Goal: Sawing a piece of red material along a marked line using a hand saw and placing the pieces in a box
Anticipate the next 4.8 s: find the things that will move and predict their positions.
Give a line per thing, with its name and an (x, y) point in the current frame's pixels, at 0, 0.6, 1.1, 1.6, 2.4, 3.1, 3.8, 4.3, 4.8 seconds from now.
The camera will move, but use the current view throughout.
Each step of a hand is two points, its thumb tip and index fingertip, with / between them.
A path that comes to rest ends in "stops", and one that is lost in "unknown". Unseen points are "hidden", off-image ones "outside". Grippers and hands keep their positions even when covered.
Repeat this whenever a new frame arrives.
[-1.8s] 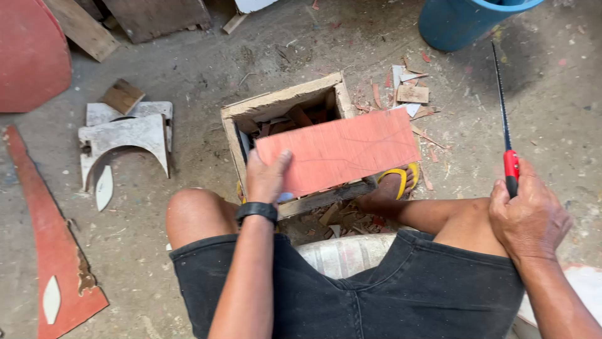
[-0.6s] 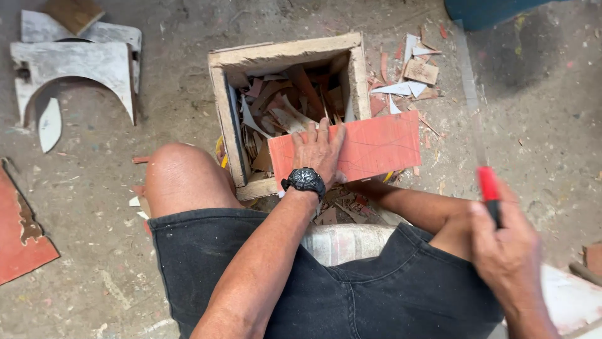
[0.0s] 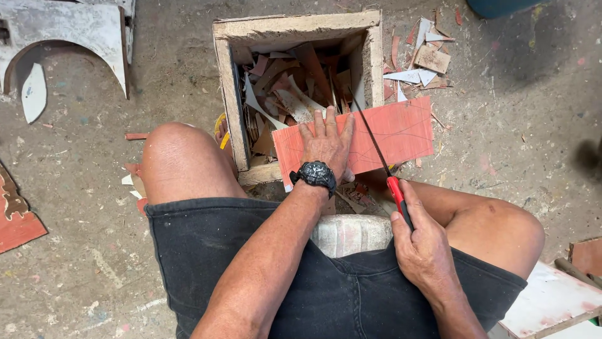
hand saw with red and black handle: (388, 172) (384, 174) (381, 173) (370, 147) (362, 125) (379, 164) (364, 131) (360, 125) (375, 123)
left hand: (353, 182)/(350, 115) (351, 176)/(350, 115) (351, 179)/(349, 114) (350, 180)/(349, 115) (350, 186)/(351, 118) (349, 180)/(351, 117) (348, 177)/(350, 122) (342, 159)/(350, 117) (343, 160)/(349, 120)
right hand: (396, 216)/(404, 182) (390, 217)/(396, 181) (387, 215)/(391, 180) (375, 177)/(375, 144) (366, 152)/(369, 128) (384, 201)/(391, 168) (372, 161)/(371, 132) (363, 156)/(367, 129) (378, 154)/(385, 126)

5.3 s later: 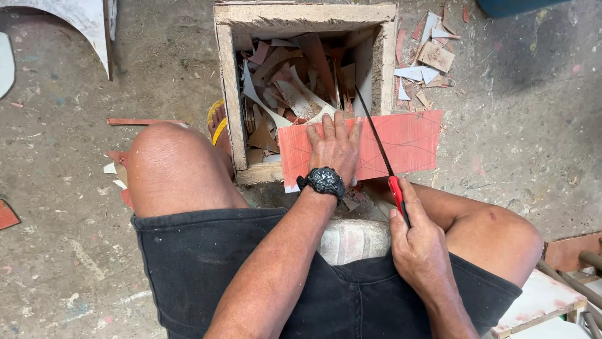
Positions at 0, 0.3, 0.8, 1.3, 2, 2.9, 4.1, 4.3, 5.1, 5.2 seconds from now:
hand saw with red and black handle: (390, 172) (384, 163) (375, 135) (378, 146) (390, 143) (399, 176) (382, 132) (388, 146) (406, 184) (402, 173)
left hand: (349, 174)/(359, 118) (351, 188)/(358, 119) (350, 172)/(359, 123) (349, 159)/(362, 125) (359, 167)/(367, 122) (358, 168)/(366, 122) (355, 166)/(364, 129) stops
right hand: (394, 213)/(402, 177) (388, 201)/(391, 166) (377, 167)/(380, 139) (380, 183)/(388, 153) (396, 182)/(397, 148) (403, 216)/(406, 180) (389, 167)/(392, 137) (397, 187)/(400, 155) (416, 236)/(423, 195) (411, 217)/(414, 180)

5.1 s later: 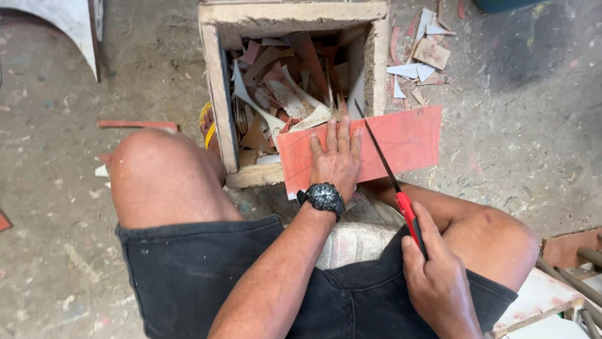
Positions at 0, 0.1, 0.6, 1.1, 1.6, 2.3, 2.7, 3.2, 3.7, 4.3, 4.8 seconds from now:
hand saw with red and black handle: (397, 188) (393, 177) (379, 154) (369, 133) (389, 182) (385, 172) (389, 171) (379, 164) (380, 162) (382, 164) (390, 189)
left hand: (345, 168)/(357, 131) (345, 169)/(357, 131) (344, 156)/(357, 129) (348, 153)/(356, 129) (345, 153)/(355, 126) (352, 186)/(355, 124) (359, 187)/(355, 124) (346, 155)/(352, 125) (347, 158)/(355, 125) (351, 173)/(355, 124) (348, 171)/(353, 125)
right hand: (407, 242)/(414, 199) (402, 222)/(406, 183) (387, 197)/(394, 163) (373, 166)/(379, 137) (397, 231)/(405, 194) (385, 218)/(395, 182) (395, 218)/(404, 181) (386, 207)/(394, 172) (388, 203)/(393, 172) (389, 206)/(397, 171) (395, 242)/(404, 198)

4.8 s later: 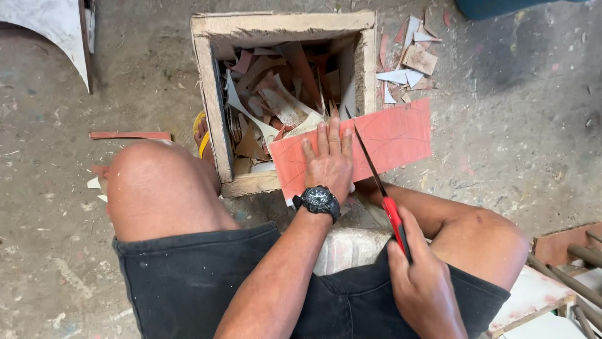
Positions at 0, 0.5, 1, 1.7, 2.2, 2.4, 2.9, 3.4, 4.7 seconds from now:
hand saw with red and black handle: (385, 194) (363, 145) (370, 173) (379, 192) (368, 160) (388, 206) (368, 163) (369, 169) (393, 215)
left hand: (342, 177)/(347, 132) (340, 166)/(349, 133) (335, 168)/(349, 130) (338, 166)/(350, 133) (332, 170)/(350, 131) (352, 187)/(349, 129) (343, 167)/(351, 139) (346, 160)/(353, 134) (337, 163)/(345, 139)
right hand: (391, 247)/(398, 203) (369, 184)/(373, 154) (376, 217)/(380, 180) (384, 243)/(391, 201) (375, 199)/(379, 165) (397, 261)/(406, 219) (377, 203)/(379, 170) (371, 208)/(381, 175) (406, 267)/(410, 225)

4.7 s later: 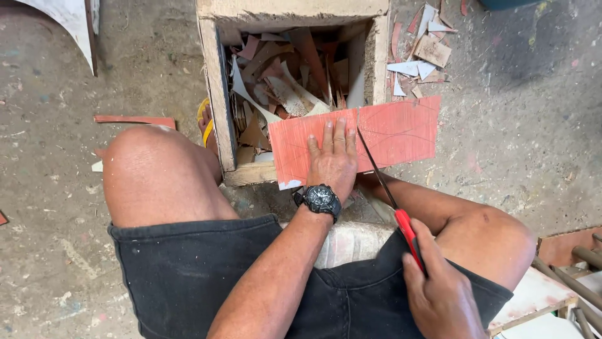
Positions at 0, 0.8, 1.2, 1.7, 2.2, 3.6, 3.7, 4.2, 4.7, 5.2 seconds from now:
hand saw with red and black handle: (396, 207) (375, 168) (376, 169) (396, 207) (379, 181) (371, 157) (371, 157) (372, 159) (367, 153) (376, 168)
left hand: (341, 154)/(349, 129) (349, 182)/(351, 130) (358, 185)/(353, 121) (343, 162)/(351, 120) (352, 179)/(348, 124) (336, 118)/(310, 67) (349, 145)/(335, 88) (343, 156)/(346, 120) (341, 148)/(347, 119) (334, 148)/(346, 118)
right hand: (407, 261)/(413, 218) (379, 209)/(383, 171) (383, 210)/(388, 174) (409, 259)/(411, 217) (384, 224)/(385, 180) (378, 197)/(381, 161) (379, 197)/(382, 162) (385, 201)/(384, 167) (375, 185)/(377, 154) (386, 204)/(386, 171)

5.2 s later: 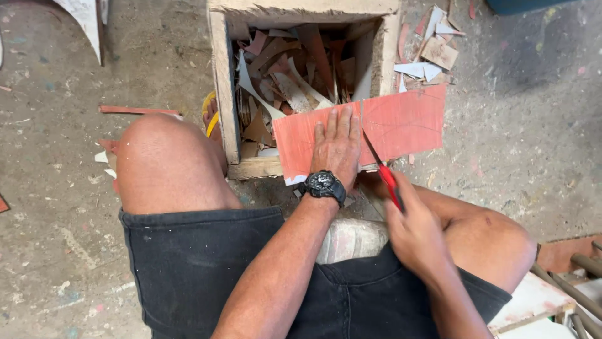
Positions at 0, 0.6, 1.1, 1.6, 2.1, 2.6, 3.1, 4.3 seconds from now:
hand saw with red and black handle: (381, 166) (402, 206) (371, 153) (377, 158) (370, 150) (369, 150) (401, 205) (371, 153)
left hand: (340, 146)/(353, 116) (349, 157)/(353, 116) (350, 157)/(358, 122) (347, 146)/(354, 117) (352, 156)/(355, 122) (351, 154)/(357, 123) (342, 150)/(354, 118) (353, 160)/(359, 125)
right hand: (389, 203)/(391, 169) (409, 259)/(417, 214) (376, 188)/(381, 155) (386, 195)/(390, 163) (371, 182)/(376, 151) (375, 179)/(378, 152) (413, 256)/(422, 216) (375, 188)/(381, 159)

